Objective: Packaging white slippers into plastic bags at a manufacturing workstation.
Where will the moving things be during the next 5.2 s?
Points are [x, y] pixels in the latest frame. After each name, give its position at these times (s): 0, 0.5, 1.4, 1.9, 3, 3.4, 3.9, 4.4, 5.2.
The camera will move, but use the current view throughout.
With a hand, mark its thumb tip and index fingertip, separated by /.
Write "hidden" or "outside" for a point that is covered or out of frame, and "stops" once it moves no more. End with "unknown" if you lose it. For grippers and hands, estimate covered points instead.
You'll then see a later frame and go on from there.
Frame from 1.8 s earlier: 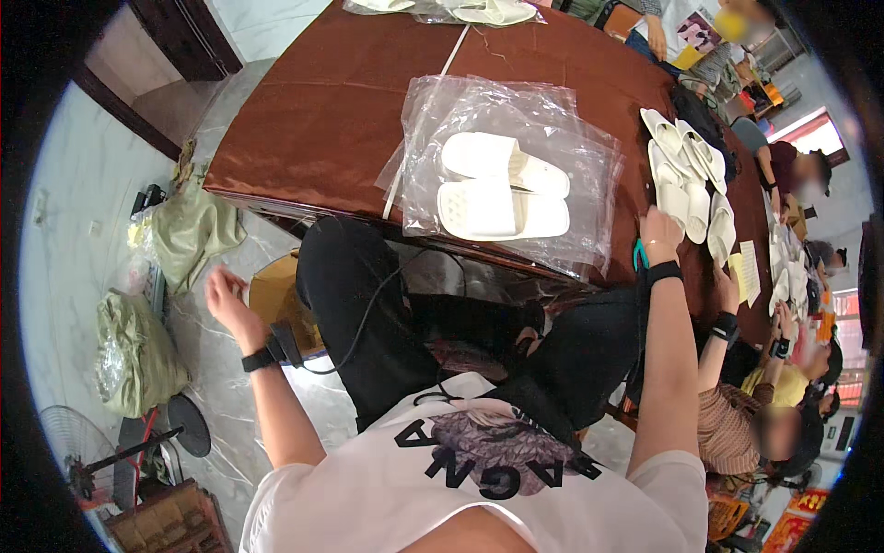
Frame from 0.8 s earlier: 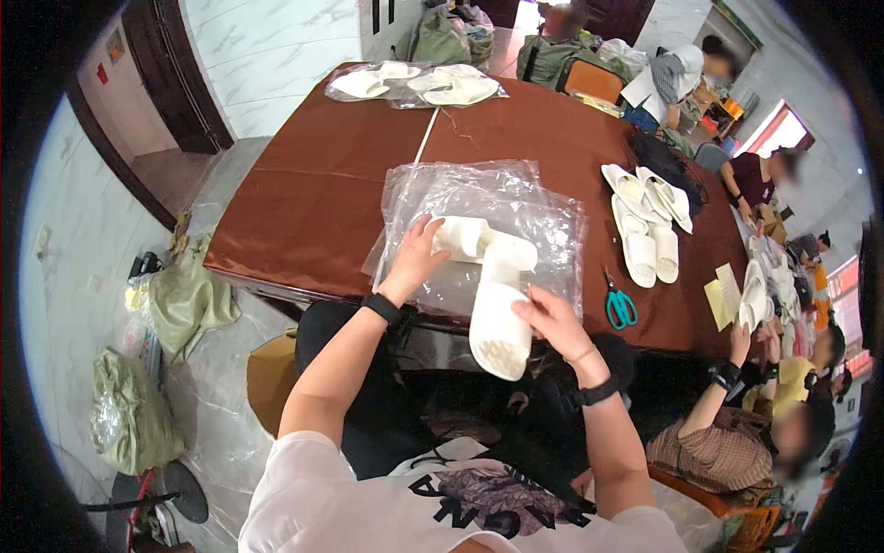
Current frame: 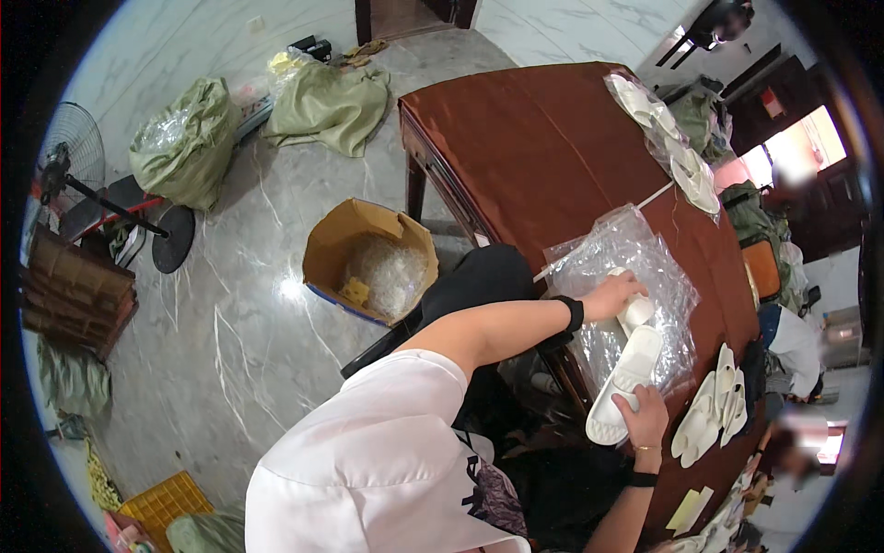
white slipper: [624, 384] [611, 394] [582, 369] [716, 431] [733, 411] stops
white slipper: [635, 308] [589, 364] [609, 334] [740, 439] [736, 414] stops
left hand: [628, 302]/[645, 297] [656, 318]/[671, 317] [634, 304]/[639, 309] [630, 311]/[634, 312] [609, 198]/[610, 200] [590, 188]/[591, 187] [554, 172]/[553, 171] [567, 160]/[565, 159] [650, 179]/[650, 168]
right hand: [616, 400]/[636, 399] [600, 432]/[628, 425] [593, 415]/[617, 421] [717, 431]/[731, 434] [651, 495]/[661, 505] [603, 497]/[614, 497] [625, 460]/[644, 461] [616, 460]/[630, 460] [619, 476]/[622, 473]

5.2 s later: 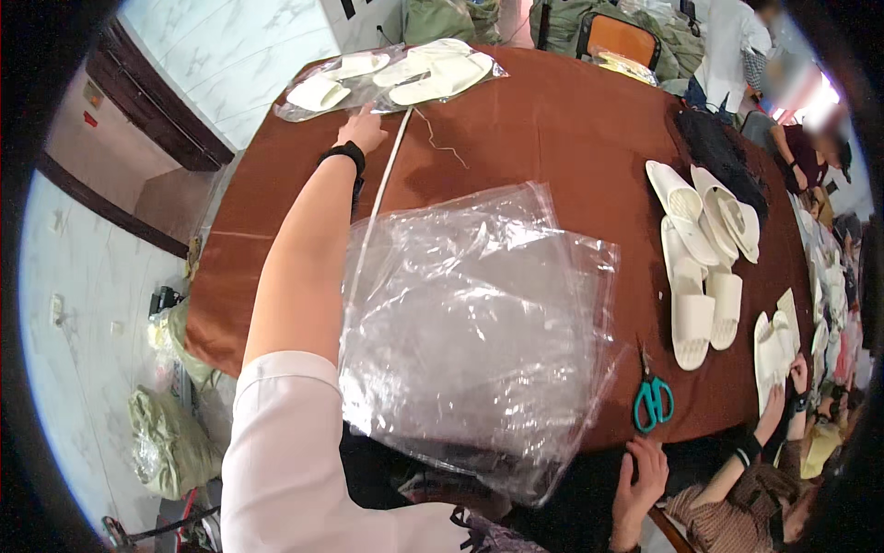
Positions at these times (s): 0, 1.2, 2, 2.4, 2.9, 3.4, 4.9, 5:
white slipper: [442, 80] [316, 185] [433, 341] [447, 341] [456, 344] [452, 343] [517, 367] [515, 366]
white slipper: [425, 61] [342, 102] [445, 264] [451, 265] [457, 266] [454, 267] [535, 301] [535, 302]
clear plastic bag: [437, 75] [298, 160] [459, 341] [451, 335] [463, 329] [458, 333] [450, 348] [451, 350]
left hand: [393, 137]/[386, 126] outside [367, 301]/[357, 273] [367, 306]/[361, 278] [371, 304]/[363, 278] [370, 306]/[359, 277] [367, 306]/[369, 294] [375, 312]/[380, 295]
right hand: [633, 459]/[636, 450] [636, 456]/[638, 447] [601, 402]/[591, 390] [549, 335]/[545, 323] [546, 320]/[547, 316] [581, 321]/[554, 315] [525, 373]/[515, 352] [525, 372]/[516, 352]

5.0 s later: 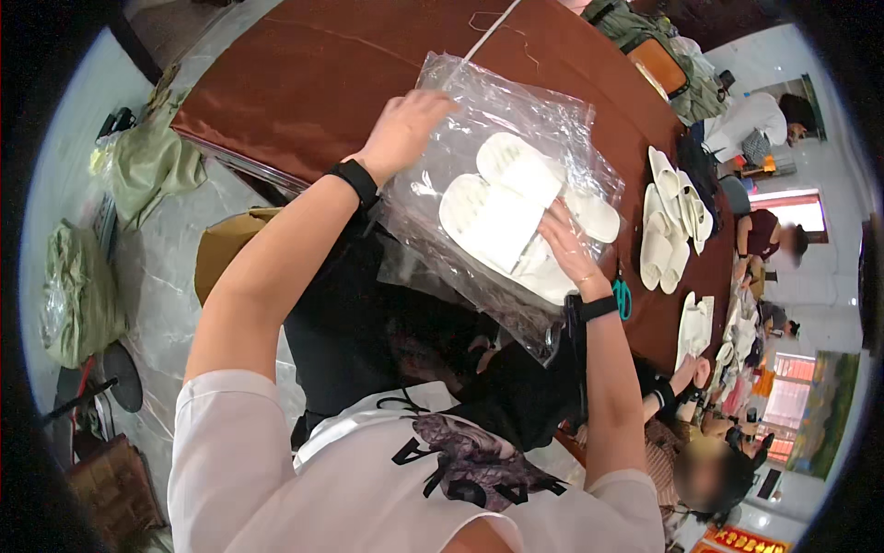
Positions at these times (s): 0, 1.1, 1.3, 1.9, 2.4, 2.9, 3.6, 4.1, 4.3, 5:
white slipper: [506, 236] [656, 303] [653, 318] [620, 342] [608, 342] [586, 338] [582, 334] [587, 335] [598, 300] [495, 218]
white slipper: [547, 185] [698, 297] [695, 316] [671, 340] [659, 339] [645, 330] [640, 324] [644, 326] [667, 292] [538, 171]
clear plastic bag: [490, 187] [507, 211] [520, 201] [527, 174] [526, 161] [537, 158] [497, 125] [528, 165] [512, 172] [508, 179]
left hand: [424, 135]/[433, 123] [472, 282]/[514, 261] [485, 234]/[516, 227] [508, 162]/[530, 151] [521, 207]/[540, 198] [529, 198]/[542, 194] [506, 185]/[506, 169] [506, 205]/[511, 200] [484, 247]/[503, 222] [507, 207]/[509, 201]
right hand: [539, 228]/[533, 212] [681, 318]/[684, 309] [679, 337]/[683, 326] [649, 365]/[652, 352] [635, 369]/[640, 354] [623, 363]/[627, 347] [617, 358]/[621, 342] [622, 360]/[626, 344] [635, 330]/[640, 315] [560, 233]/[555, 219]

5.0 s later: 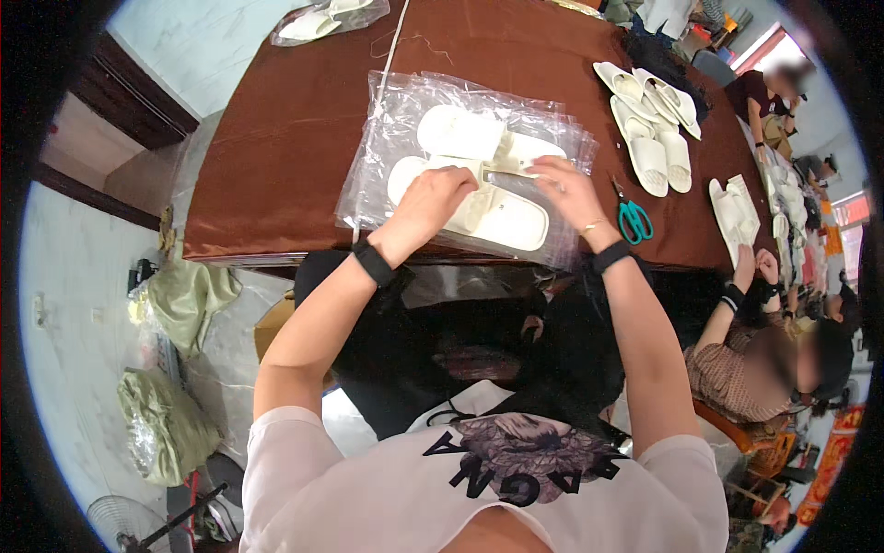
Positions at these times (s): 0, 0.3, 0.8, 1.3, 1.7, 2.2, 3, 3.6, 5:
teal-handled scissors: [631, 216] [628, 217] [629, 211] [615, 204] [548, 200] [549, 207] [548, 208] [539, 202] [622, 211]
left hand: [470, 190]/[471, 184] [511, 203]/[504, 169] [506, 205]/[497, 184] [500, 183]/[500, 187] [501, 182]/[503, 187] [502, 187]/[504, 193] [503, 221]/[504, 195] [509, 215]/[510, 212] [303, 347]/[295, 338]
right hand: [542, 188]/[531, 178] [626, 217]/[638, 209] [625, 218]/[643, 199] [606, 217]/[628, 192] [553, 224]/[554, 183] [556, 222]/[563, 185] [556, 221]/[556, 191] [547, 214]/[547, 183] [489, 180]/[487, 166]

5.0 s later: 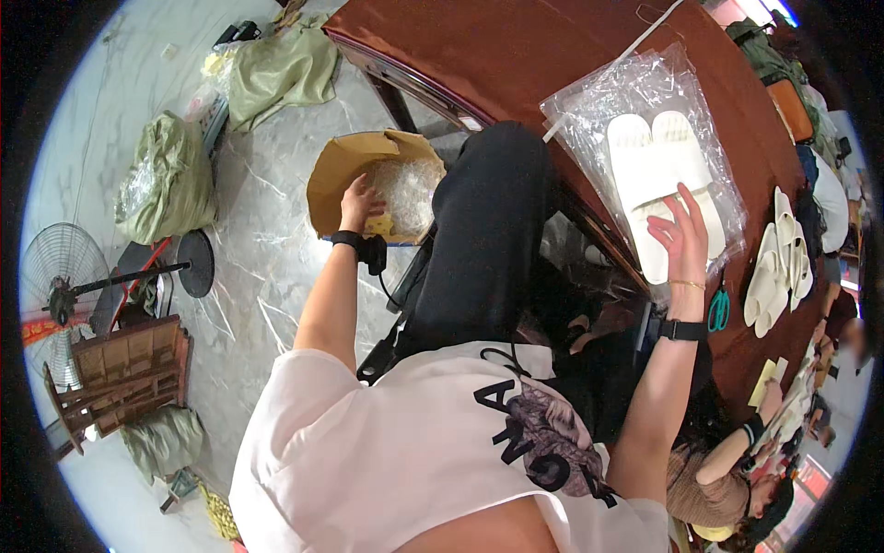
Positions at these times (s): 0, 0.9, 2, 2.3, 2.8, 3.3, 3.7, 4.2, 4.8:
white slipper: [642, 194] [684, 288] [694, 290] [691, 256] [770, 272] [797, 259] stops
white slipper: [688, 177] [690, 188] [672, 149] [691, 188] [779, 237] [797, 244] stops
thin beige string: [680, 33] [680, 33] [680, 33] [680, 33] [680, 33] [680, 33] [676, 34] outside [353, 184]
left hand: [375, 189]/[371, 175] [665, 144]/[665, 129] [669, 87]/[672, 86] [693, 141]/[694, 145] [663, 74]/[669, 77] [623, 4]/[621, 2] [645, 42]/[647, 33] outside [379, 208]/[373, 206]
right hand: [683, 204]/[680, 189] [711, 284]/[719, 276] [674, 340]/[682, 327] [673, 303]/[685, 290] [769, 289]/[776, 276] [694, 258]/[713, 235] [687, 259]/[709, 236] [688, 252]/[709, 231] unknown

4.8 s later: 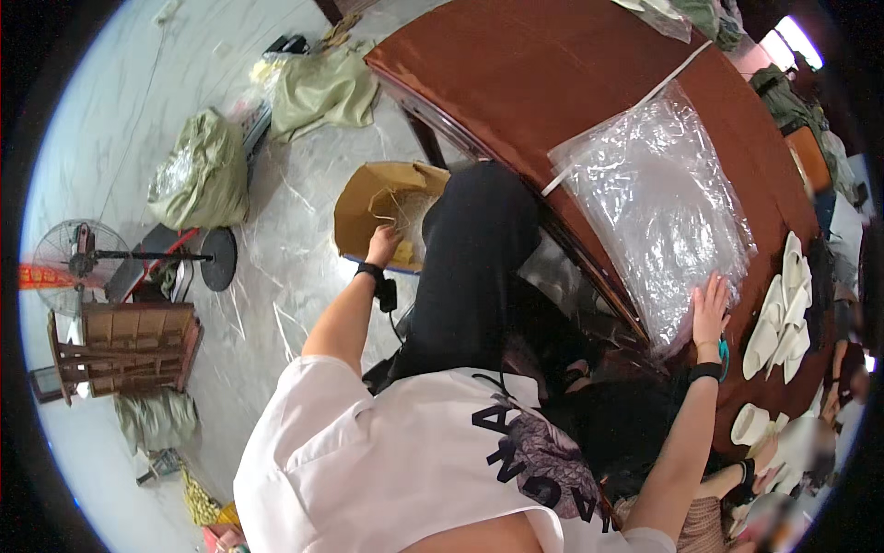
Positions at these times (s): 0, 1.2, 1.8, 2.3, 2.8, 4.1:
pair of white slippers: [658, 14] [658, 14] [658, 14] [685, 46] [764, 227] [667, 277]
clear plastic bag: [660, 18] [660, 18] [660, 18] [695, 50] [773, 237] [668, 218]
left hand: [408, 237]/[404, 234] [511, 84]/[507, 59] [505, 87]/[507, 58] [508, 82]/[509, 57] [573, 106]/[584, 89] [627, 218]/[643, 204]

